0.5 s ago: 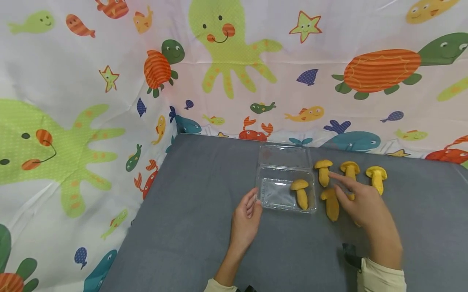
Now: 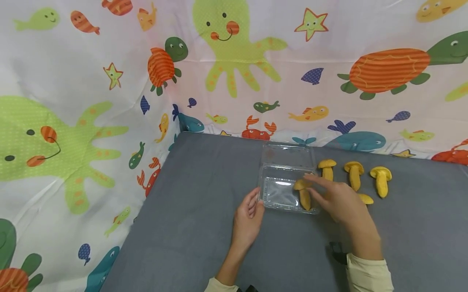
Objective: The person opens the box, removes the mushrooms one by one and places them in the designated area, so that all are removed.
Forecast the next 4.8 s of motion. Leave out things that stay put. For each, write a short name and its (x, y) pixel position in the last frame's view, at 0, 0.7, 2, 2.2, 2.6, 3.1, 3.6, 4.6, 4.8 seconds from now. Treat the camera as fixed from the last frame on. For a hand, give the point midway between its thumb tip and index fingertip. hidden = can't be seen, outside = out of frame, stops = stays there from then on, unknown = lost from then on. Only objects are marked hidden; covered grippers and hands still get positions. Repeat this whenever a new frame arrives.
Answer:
yellow toy mushroom: (303, 194) (303, 194) (299, 194) (299, 194) (299, 196) (296, 192) (298, 191) (320, 185) (329, 184)
right hand: (307, 185) (299, 187) (298, 184) (298, 184) (298, 185) (298, 183) (300, 182) (323, 175) (334, 174)

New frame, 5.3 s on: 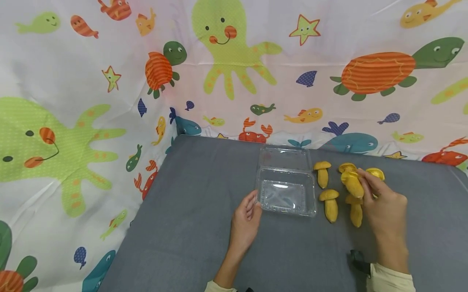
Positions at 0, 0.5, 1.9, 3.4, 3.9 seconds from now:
yellow toy mushroom: (352, 184) (372, 188) (382, 206) (399, 221) (394, 217)
right hand: (360, 174) (382, 178) (390, 199) (405, 209) (401, 209)

